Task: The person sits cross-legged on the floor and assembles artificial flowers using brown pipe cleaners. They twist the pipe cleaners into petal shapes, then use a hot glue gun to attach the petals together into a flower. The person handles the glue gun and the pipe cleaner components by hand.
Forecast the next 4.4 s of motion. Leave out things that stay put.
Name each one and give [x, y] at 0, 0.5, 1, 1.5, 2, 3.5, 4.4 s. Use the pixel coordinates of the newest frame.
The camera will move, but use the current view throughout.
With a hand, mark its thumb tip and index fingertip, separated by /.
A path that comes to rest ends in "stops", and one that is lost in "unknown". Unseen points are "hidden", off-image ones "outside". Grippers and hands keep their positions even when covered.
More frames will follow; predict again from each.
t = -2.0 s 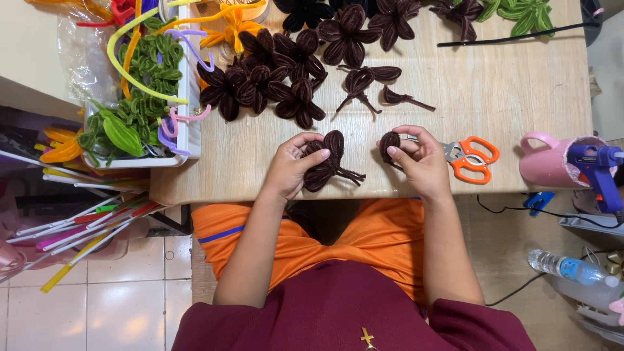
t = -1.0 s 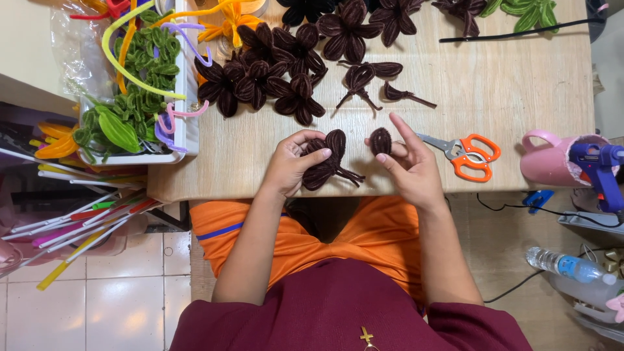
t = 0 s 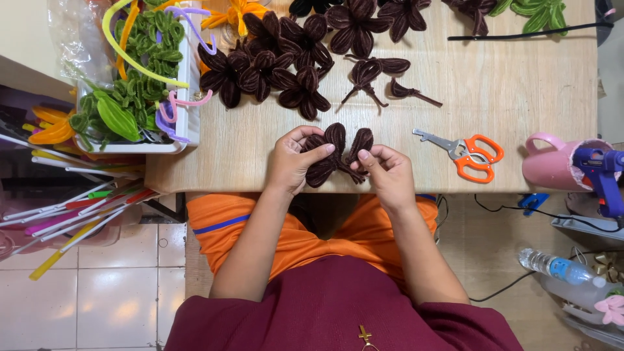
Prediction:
brown pipe-cleaner petal cluster: [327, 156] [327, 156] [330, 155] [331, 154] [331, 153] [332, 156] [340, 153]
left hand: [335, 150]/[324, 132] [336, 149]/[324, 132] [337, 149]/[325, 132] [336, 148]/[324, 133] [336, 150]/[324, 134] [338, 154]/[324, 138] [309, 143]/[304, 125]
right hand: [359, 150]/[357, 154] [359, 148]/[358, 153] [355, 147]/[354, 150] [351, 153]/[352, 150] [348, 155]/[349, 154] [340, 162]/[340, 161] [350, 159]/[349, 159]

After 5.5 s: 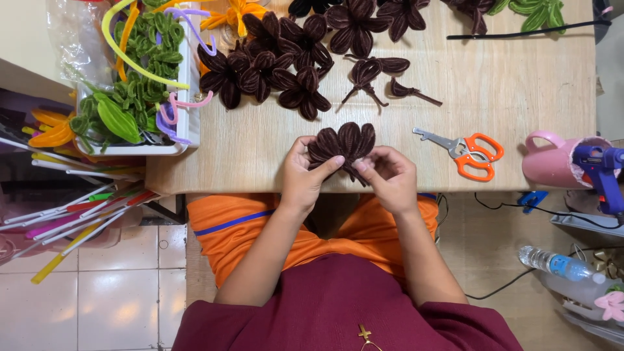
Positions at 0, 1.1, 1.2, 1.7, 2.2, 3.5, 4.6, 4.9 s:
right hand: [358, 162]/[364, 154] [363, 161]/[367, 155] [357, 164]/[358, 150] [347, 162]/[348, 158] [348, 162]/[350, 159] [351, 160]/[355, 145] [348, 160]/[349, 161] [354, 157]/[361, 155]

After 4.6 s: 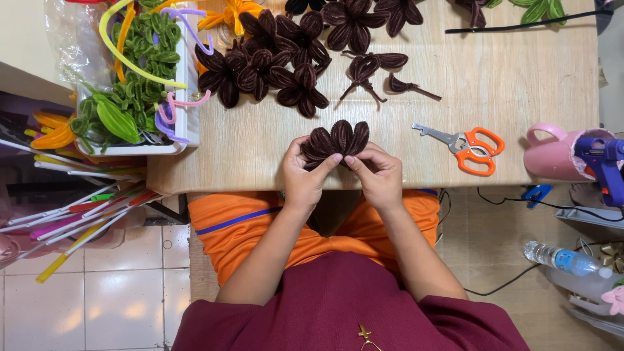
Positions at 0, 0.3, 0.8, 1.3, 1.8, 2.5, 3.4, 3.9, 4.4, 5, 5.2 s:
left hand: [342, 157]/[320, 138] [338, 156]/[317, 138] [334, 156]/[313, 138] [332, 158]/[312, 139] [331, 158]/[312, 139] [331, 158]/[311, 139] [329, 158]/[311, 140] [324, 156]/[309, 137] [330, 157]/[311, 138] [333, 156]/[312, 144] [336, 153]/[313, 145]
right hand: [347, 156]/[347, 158] [352, 153]/[359, 151] [384, 138]/[374, 165] [365, 151]/[375, 153] [366, 150]/[379, 149] [361, 156]/[368, 138] [443, 124]/[440, 125] [556, 126]/[556, 131] [376, 152]/[371, 140] [336, 157]/[335, 154] [338, 156]/[337, 155]

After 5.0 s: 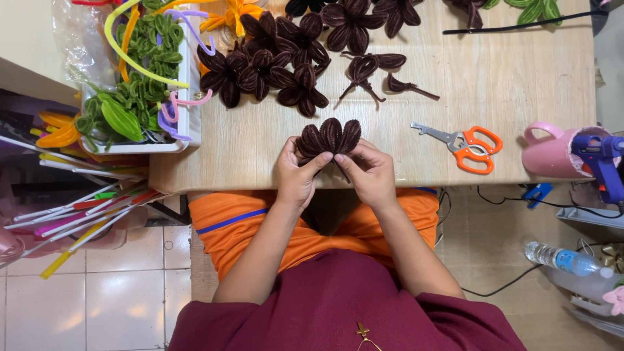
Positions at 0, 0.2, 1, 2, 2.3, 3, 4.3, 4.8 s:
brown pipe-cleaner petal cluster: [328, 141] [331, 141] [340, 143] [379, 133] [357, 141] [336, 144] stops
left hand: [333, 155]/[312, 143] [336, 152]/[313, 144] [339, 156]/[320, 143] [333, 151]/[332, 141] [362, 173]/[351, 147] [348, 150]/[341, 142] [348, 154]/[340, 152] [349, 156]/[341, 154]
right hand: [336, 155]/[335, 153] [337, 154]/[337, 153] [347, 154]/[346, 151] [389, 141]/[387, 128] [369, 150]/[369, 139] [350, 154]/[351, 151] [364, 138]/[360, 148] [360, 143]/[360, 151]

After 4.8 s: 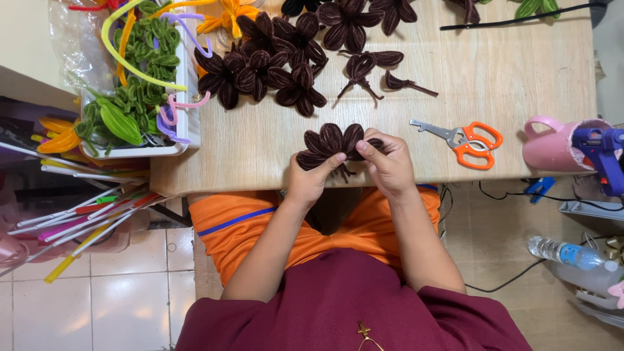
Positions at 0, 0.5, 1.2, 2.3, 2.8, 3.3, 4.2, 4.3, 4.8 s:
brown pipe-cleaner petal cluster: [332, 146] [332, 144] [331, 141] [325, 133] stops
left hand: [347, 154]/[339, 152] [348, 150]/[339, 146] [346, 146]/[337, 141] [340, 141]/[331, 133] [330, 135]/[319, 122] [330, 139]/[318, 121] stops
right hand: [359, 141]/[359, 149] [347, 147]/[351, 152] [344, 151]/[346, 148] [340, 150]/[342, 147] [343, 151]/[348, 160] [363, 148]/[363, 152] [388, 153]/[388, 151] [390, 153]/[390, 152] [394, 145]/[393, 153]

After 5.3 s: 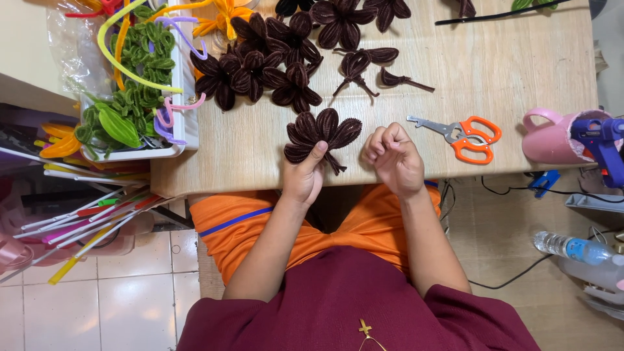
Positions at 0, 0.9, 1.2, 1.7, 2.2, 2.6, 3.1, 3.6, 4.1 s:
left hand: [326, 142]/[315, 122] [327, 143]/[316, 123] [326, 143]/[315, 123] [327, 141]/[315, 120] [340, 146]/[328, 127] [326, 141]/[318, 123] [325, 140]/[313, 121] [324, 141]/[314, 122] [339, 147]/[334, 136]
right hand: [391, 144]/[392, 146] [371, 146]/[375, 149] [365, 151]/[380, 145] [349, 159]/[356, 136] [344, 139]/[344, 144] [333, 151]/[332, 140] [365, 151]/[366, 148] [453, 124]/[457, 113] [342, 148]/[339, 147]

